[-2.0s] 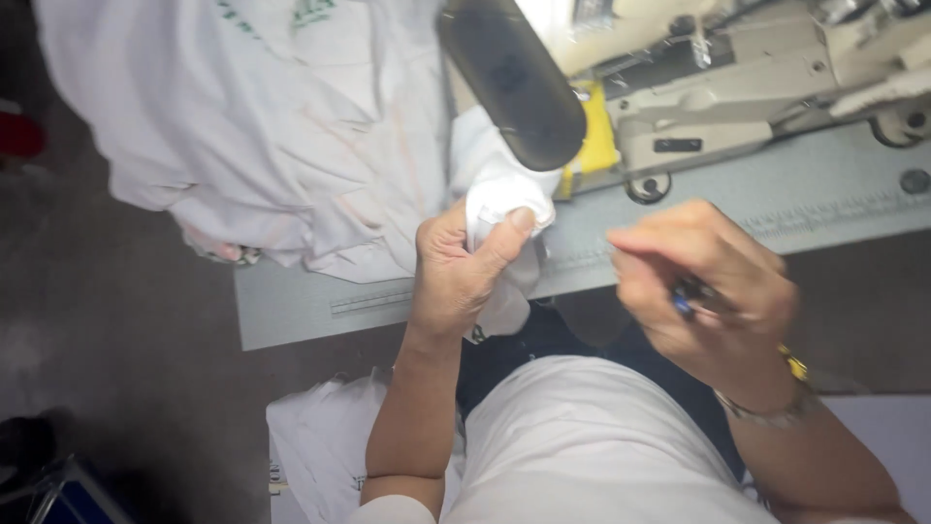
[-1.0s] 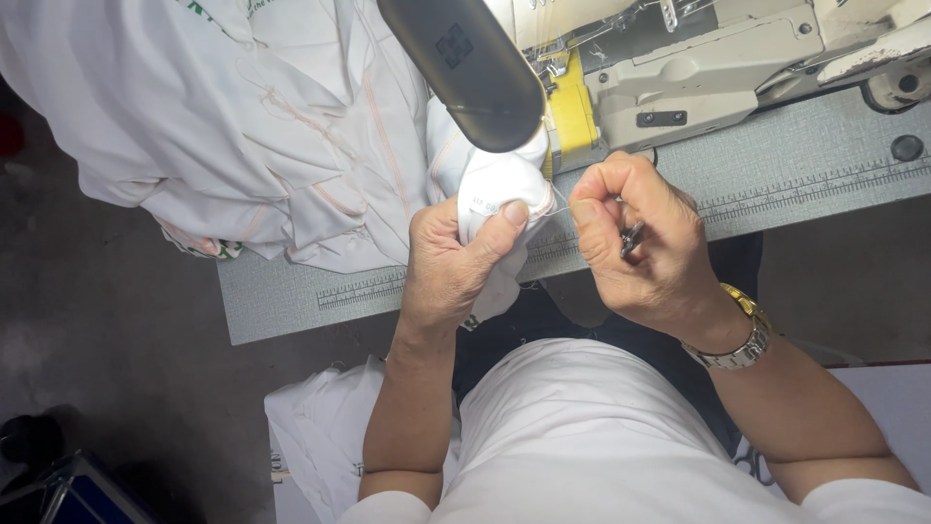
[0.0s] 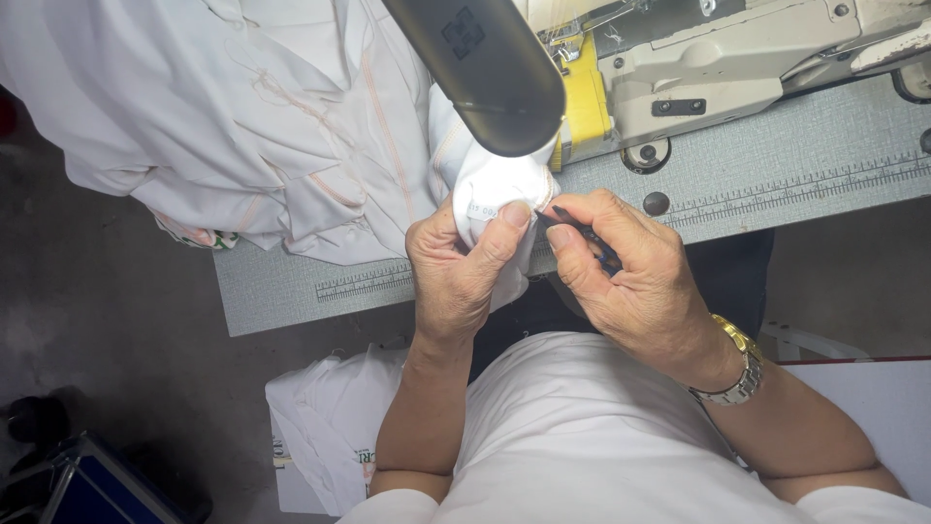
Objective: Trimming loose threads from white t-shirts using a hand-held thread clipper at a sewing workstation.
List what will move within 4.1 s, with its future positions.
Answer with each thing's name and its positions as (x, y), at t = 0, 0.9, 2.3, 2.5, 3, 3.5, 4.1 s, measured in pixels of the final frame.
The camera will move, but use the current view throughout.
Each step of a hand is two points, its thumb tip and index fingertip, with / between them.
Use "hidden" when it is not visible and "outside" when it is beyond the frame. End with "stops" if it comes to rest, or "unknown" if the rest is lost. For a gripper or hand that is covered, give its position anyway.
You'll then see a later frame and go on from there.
white t-shirt with green and peach print: (496, 189) (505, 203) (494, 201) (490, 193) (495, 203) (508, 214) (512, 224)
blue thread clipper with black blades: (594, 239) (631, 234) (588, 224) (608, 220) (591, 254) (591, 253) (621, 242)
left hand: (519, 211)/(520, 208) (520, 232)/(509, 261) (502, 220)/(522, 248) (493, 220)/(511, 256) (505, 224)/(518, 257) (537, 245)/(525, 257) (541, 246)/(514, 271)
right hand: (558, 234)/(551, 211) (584, 215)/(584, 208) (584, 224)/(571, 221) (589, 236)/(576, 229) (549, 251)/(543, 228) (560, 240)/(557, 242) (569, 227)/(575, 230)

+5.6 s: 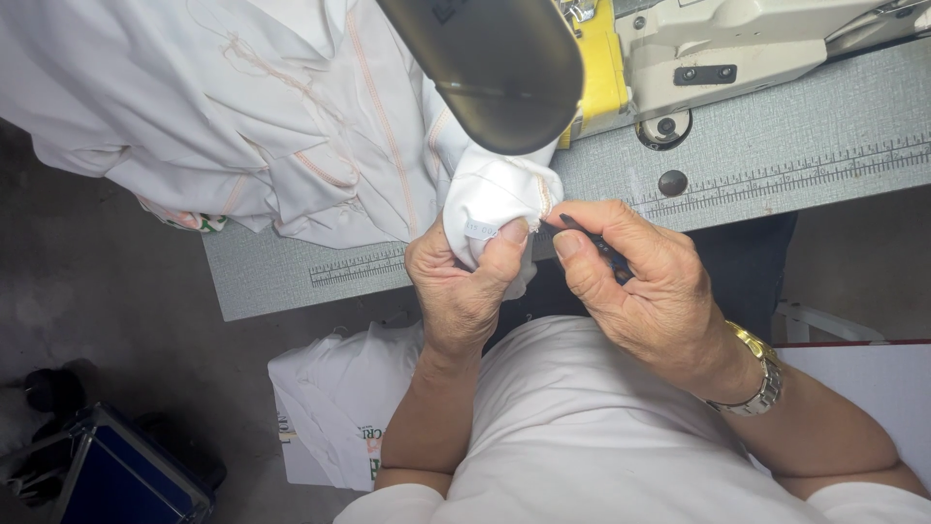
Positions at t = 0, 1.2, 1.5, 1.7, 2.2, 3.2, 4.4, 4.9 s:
white t-shirt with green and peach print: (495, 196) (505, 201) (509, 202) (512, 204) (509, 207) (481, 141) (463, 187) (480, 177)
blue thread clipper with black blades: (599, 245) (601, 254) (601, 251) (598, 245) (609, 244) (750, 147) stops
left hand: (518, 225)/(507, 238) (518, 220)/(510, 260) (523, 222)/(511, 254) (530, 222)/(513, 258) (533, 233)/(522, 266) (530, 241)/(501, 273) (573, 500)/(574, 432) unknown
right hand: (565, 245)/(551, 219) (559, 250)/(554, 225) (566, 239)/(557, 229) (562, 239)/(559, 231) (575, 250)/(602, 270) (535, 199)/(536, 223) (486, 227)/(467, 168) (512, 227)/(484, 177)

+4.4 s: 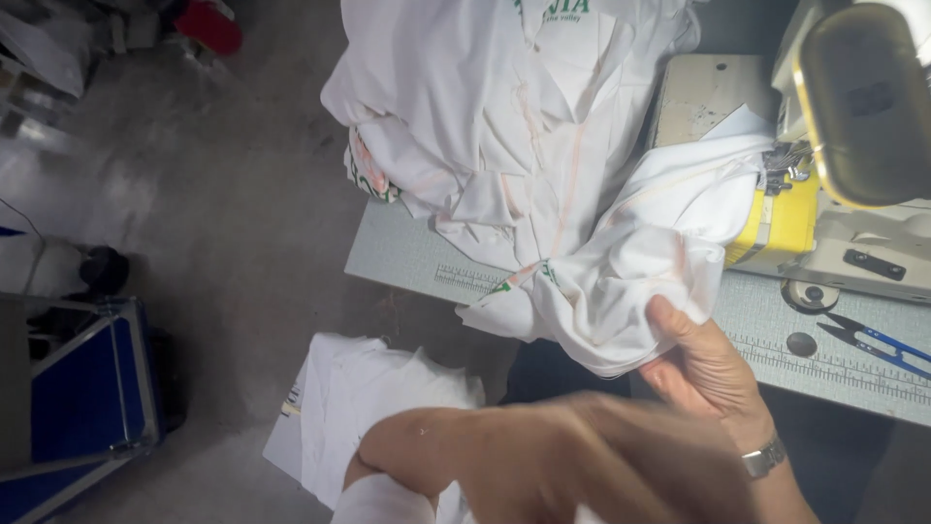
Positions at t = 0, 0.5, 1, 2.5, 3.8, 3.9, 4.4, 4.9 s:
white t-shirt with green and peach print: (640, 262) (657, 261) (669, 230) (638, 255) (634, 260) (636, 262) (619, 262) (631, 267)
right hand: (651, 299)/(643, 251) (672, 309)/(652, 265) (695, 287)/(704, 222) (665, 339)/(673, 329) (675, 342)/(679, 319) (670, 349)/(675, 328) (670, 355)/(675, 335) (668, 355)/(670, 338)

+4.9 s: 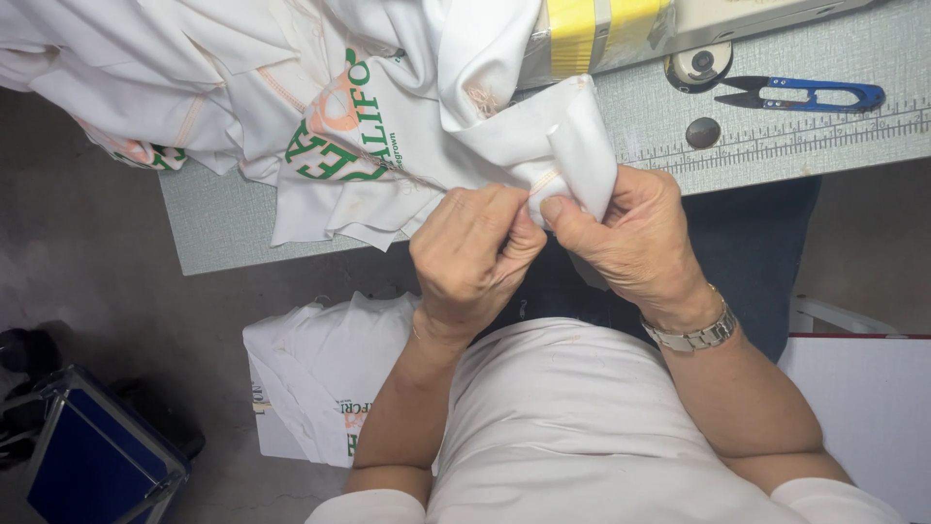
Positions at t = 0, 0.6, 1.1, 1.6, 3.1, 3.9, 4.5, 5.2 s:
white t-shirt with green and peach print: (463, 124) (467, 122) (464, 128) (466, 130) (452, 105) (473, 121) stops
left hand: (519, 196)/(526, 195) (498, 187)/(506, 180) (514, 196)/(522, 195) (538, 215)/(517, 178) (464, 167)/(462, 205) (565, 233)/(523, 183) (463, 191)/(474, 178) (510, 202)/(509, 220)
right hand: (554, 209)/(551, 188) (537, 201)/(530, 170) (540, 208)/(537, 186) (555, 211)/(554, 189) (643, 174)/(643, 170) (571, 211)/(555, 180) (588, 207)/(576, 178) (580, 209)/(570, 183)

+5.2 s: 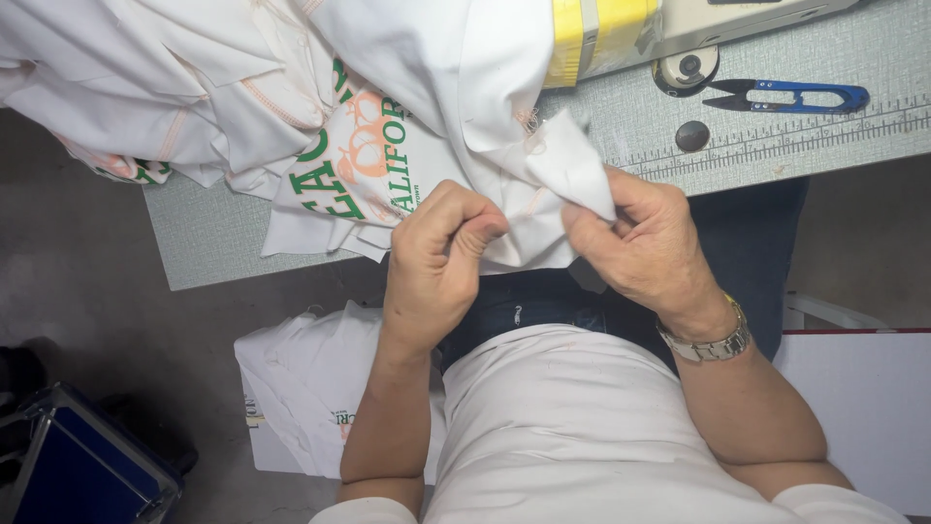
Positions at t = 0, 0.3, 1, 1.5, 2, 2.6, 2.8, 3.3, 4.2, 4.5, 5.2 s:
left hand: (502, 213)/(502, 231) (458, 215)/(467, 234) (571, 294)/(517, 193) (462, 170)/(491, 183) (466, 178)/(471, 204) (506, 237)/(522, 250) (520, 203)/(533, 221) (533, 231)/(514, 177) (489, 167)/(506, 173) (440, 140)/(455, 170) (528, 236)/(532, 244)
right hand: (571, 217)/(561, 191) (550, 238)/(541, 217) (552, 214)/(554, 221) (622, 237)/(625, 231) (665, 199)/(663, 194) (559, 221)/(547, 207) (568, 219)/(559, 201) (592, 188)/(579, 200) (779, 179)/(778, 183) (924, 147)/(864, 164) (634, 173)/(598, 186)

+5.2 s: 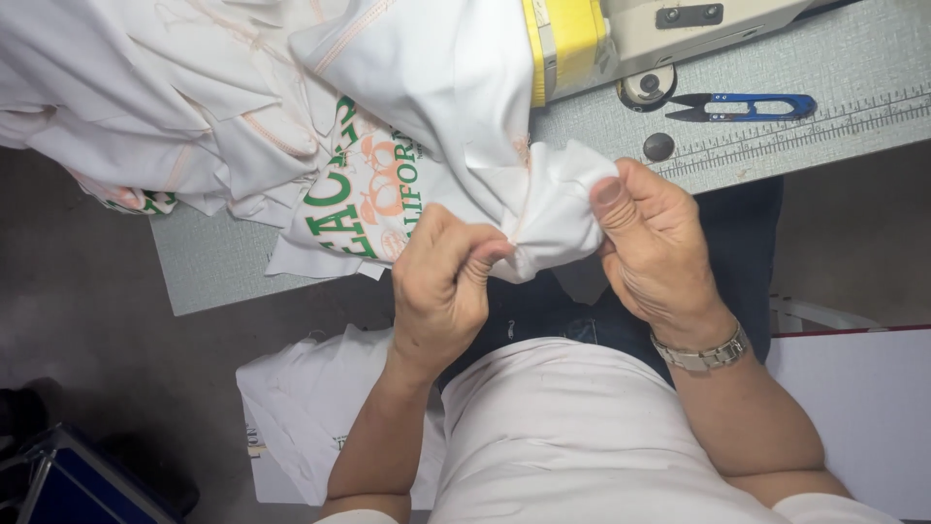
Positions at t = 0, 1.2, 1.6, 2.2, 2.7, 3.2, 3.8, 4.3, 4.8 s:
white t-shirt with green and peach print: (458, 146) (469, 149) (466, 150) (471, 142) (456, 142) (411, 126) (462, 164) (528, 183) (504, 166)
left hand: (503, 240)/(509, 248) (174, 184)/(201, 161) (576, 262)/(528, 219) (515, 213)/(521, 200) (454, 177)/(471, 159) (363, 137)/(389, 132) (587, 311)/(612, 276) (609, 233)/(647, 174) (474, 107)/(501, 114)
right hand: (601, 181)/(571, 195) (632, 165)/(606, 151) (625, 160)/(584, 161) (600, 199)/(591, 184) (582, 239)/(613, 170) (886, 283)/(895, 294) (751, 295)/(686, 262) (649, 222)/(628, 223) (632, 176)/(597, 160)

